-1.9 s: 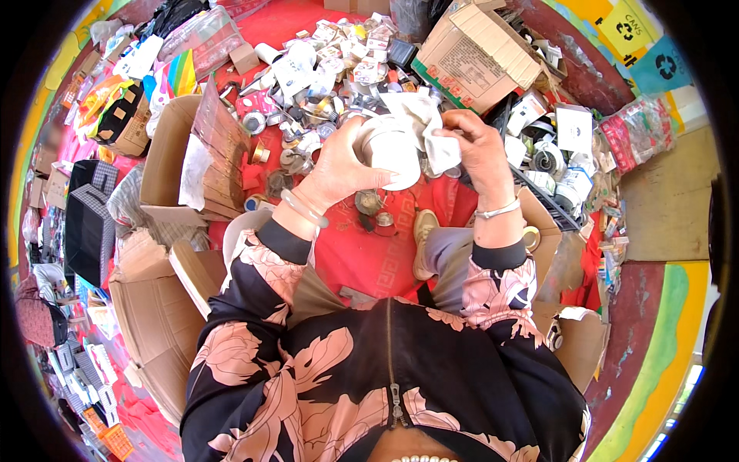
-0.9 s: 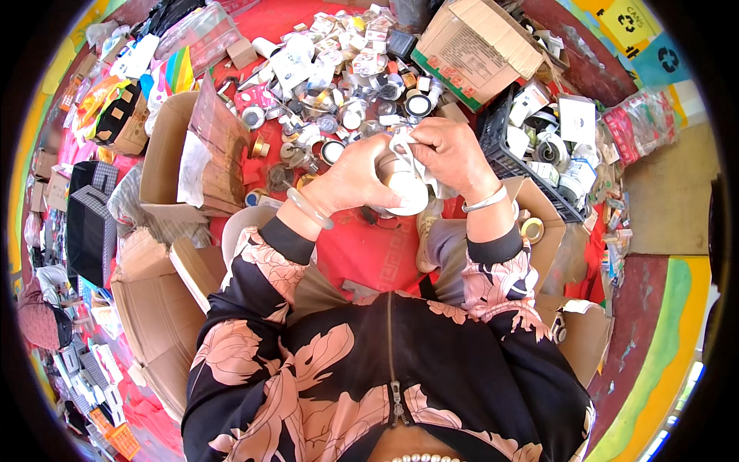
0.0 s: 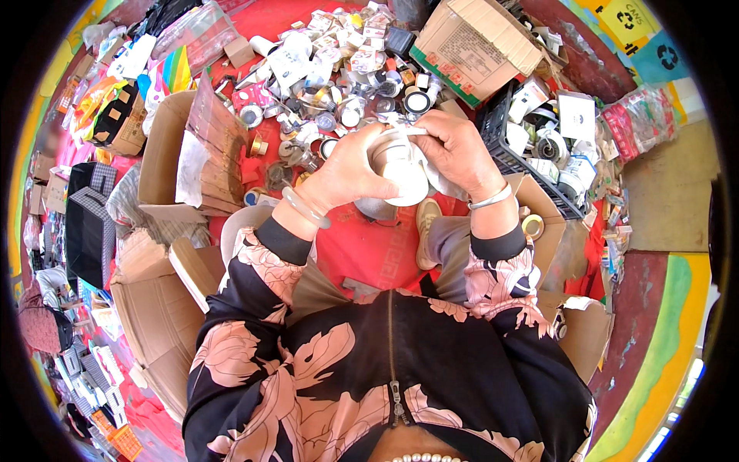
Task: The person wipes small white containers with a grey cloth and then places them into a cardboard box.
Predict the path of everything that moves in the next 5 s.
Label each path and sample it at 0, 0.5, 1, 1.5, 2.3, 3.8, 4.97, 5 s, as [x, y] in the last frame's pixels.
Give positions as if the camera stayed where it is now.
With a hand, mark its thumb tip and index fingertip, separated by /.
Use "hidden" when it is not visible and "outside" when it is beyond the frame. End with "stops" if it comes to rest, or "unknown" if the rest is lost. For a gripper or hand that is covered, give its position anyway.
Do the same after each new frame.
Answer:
shiny round metal container: [400, 167] [394, 145] [399, 159] [393, 151] [394, 126] [394, 147] [401, 163] [401, 162]
light grey cloth: [436, 169] [429, 155] [428, 162] [436, 165] [434, 153] [492, 132] [406, 130] [406, 130]
left hand: [400, 193]/[398, 143] [400, 171]/[382, 126] [403, 186]/[392, 138] [394, 175]/[388, 130] [401, 151]/[390, 108] [392, 176]/[386, 128] [400, 187]/[389, 146] [400, 186]/[388, 146]
right hand: [416, 139]/[414, 134] [420, 118]/[410, 119] [407, 135]/[400, 132] [418, 135]/[418, 142] [429, 115]/[423, 116] [511, 105]/[512, 104] [420, 147]/[414, 143] [420, 147]/[413, 143]

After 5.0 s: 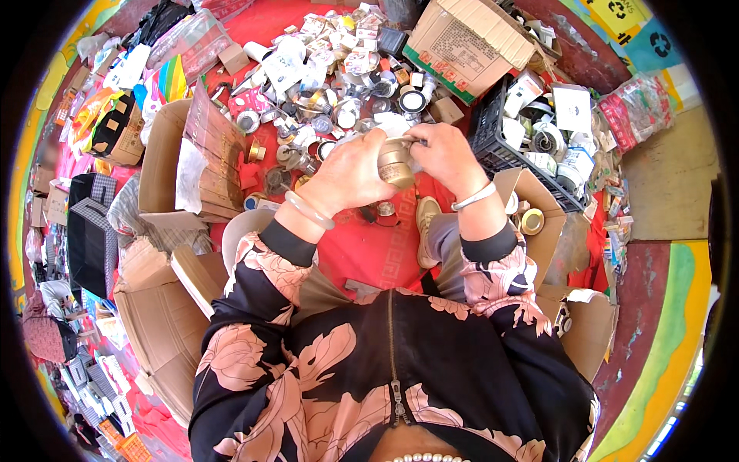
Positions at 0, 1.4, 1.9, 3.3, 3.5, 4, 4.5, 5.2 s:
shiny round metal container: [395, 162] [394, 154] [396, 158] [399, 175] [390, 166] [383, 160] [383, 149] [388, 157]
light grey cloth: [400, 129] [431, 139] [421, 132] [434, 168] [427, 148] [424, 143] [507, 122] [428, 132]
left hand: [395, 185]/[381, 146] [390, 182]/[389, 126] [394, 184]/[398, 133] [392, 197]/[401, 151] [389, 191]/[393, 139] [384, 180]/[387, 135] [368, 158]/[378, 124] [388, 176]/[388, 132]
right hand: [414, 146]/[407, 142] [419, 132]/[420, 131] [416, 132]/[414, 140] [426, 152]/[415, 151] [420, 145]/[410, 143] [417, 144]/[409, 140] [526, 122]/[525, 115] [420, 136]/[422, 127]

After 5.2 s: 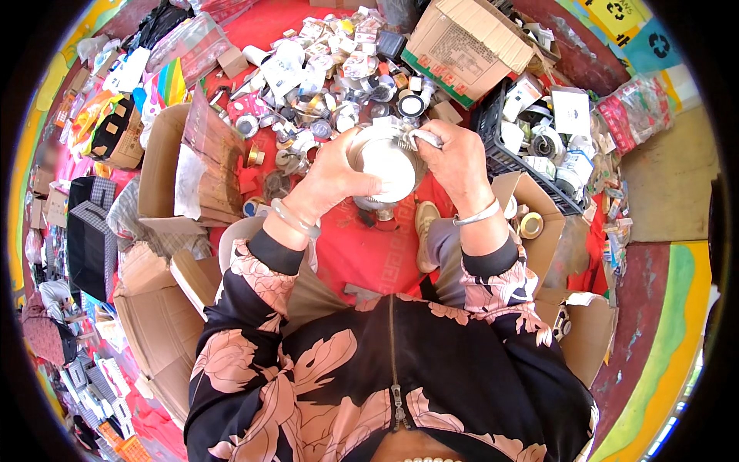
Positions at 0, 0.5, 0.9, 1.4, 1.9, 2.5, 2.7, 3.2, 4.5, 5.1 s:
shiny round metal container: [386, 164] [378, 162] [392, 179] [395, 177] [393, 189] [396, 165] [390, 134] [383, 154] [387, 160] [389, 153]
light grey cloth: [426, 137] [423, 145] [414, 147] [409, 148] [406, 153] [427, 134] [441, 126] [431, 134] [422, 142] [421, 133]
left hand: [386, 183]/[386, 139] [377, 181]/[378, 135] [392, 202]/[384, 158] [397, 199]/[386, 159] [390, 209]/[387, 159] [388, 181]/[380, 134] [385, 156]/[375, 116] [382, 174]/[388, 131] [389, 179]/[384, 138] [386, 169]/[385, 129]
right hand: [418, 142]/[420, 133] [433, 142]/[429, 138] [422, 145]/[414, 132] [413, 158]/[404, 148] [406, 161]/[398, 147] [418, 144]/[418, 135] [430, 124]/[429, 116] [417, 139]/[415, 131] [419, 143]/[415, 137] [419, 130]/[417, 119]

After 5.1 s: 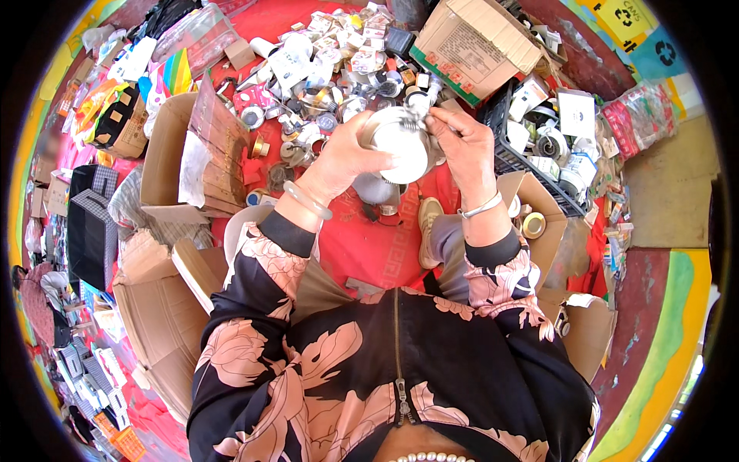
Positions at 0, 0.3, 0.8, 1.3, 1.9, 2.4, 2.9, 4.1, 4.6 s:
shiny round metal container: [398, 146] [387, 141] [387, 151] [377, 136] [385, 143] [390, 152] [402, 171] [400, 177] [395, 153]
light grey cloth: [431, 127] [421, 110] [413, 117] [420, 121] [420, 119] [455, 132] [426, 167] [426, 161] [458, 150]
left hand: [396, 161]/[395, 121] [389, 156]/[387, 115] [379, 168]/[386, 126] [375, 153]/[376, 110] [384, 160]/[383, 116] [390, 174]/[381, 133] [406, 191]/[398, 156] [396, 196]/[394, 157] [389, 171]/[393, 129]
right hand: [429, 124]/[427, 113] [428, 131]/[417, 116] [422, 143]/[405, 119] [436, 147]/[409, 123] [426, 143]/[410, 116] [460, 130]/[451, 114] [422, 157]/[415, 147] [428, 147]/[420, 134] [453, 133]/[452, 123]

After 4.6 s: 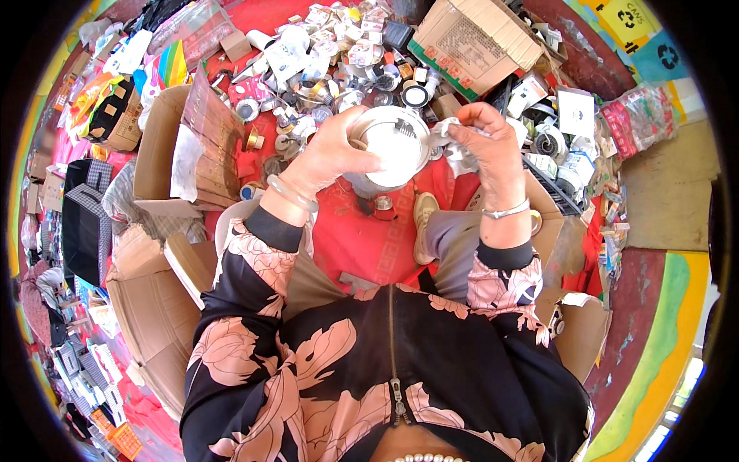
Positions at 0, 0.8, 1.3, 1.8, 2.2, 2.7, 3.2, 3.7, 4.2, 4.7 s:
shiny round metal container: [390, 147] [393, 155] [393, 161] [394, 166] stops
light grey cloth: [455, 144] [428, 146] [426, 160] [438, 155] [421, 140] [445, 147] [415, 142] [407, 144] [453, 125] [423, 142]
left hand: [384, 165]/[389, 122] [391, 178]/[393, 132] [391, 181]/[396, 141] [389, 183]/[394, 148] [388, 178]/[401, 148] [392, 184]/[388, 153] [401, 184]/[387, 151] [402, 190]/[391, 154] [400, 184]/[389, 143] [393, 174]/[389, 134]
right hand: [451, 127]/[450, 117] [419, 132]/[421, 132] [423, 141]/[426, 142] [426, 151]/[425, 142] [422, 148]/[414, 127] [438, 136]/[437, 129] [409, 148]/[407, 140] [410, 144]/[403, 140] [450, 117]/[449, 99] [418, 148]/[413, 136]

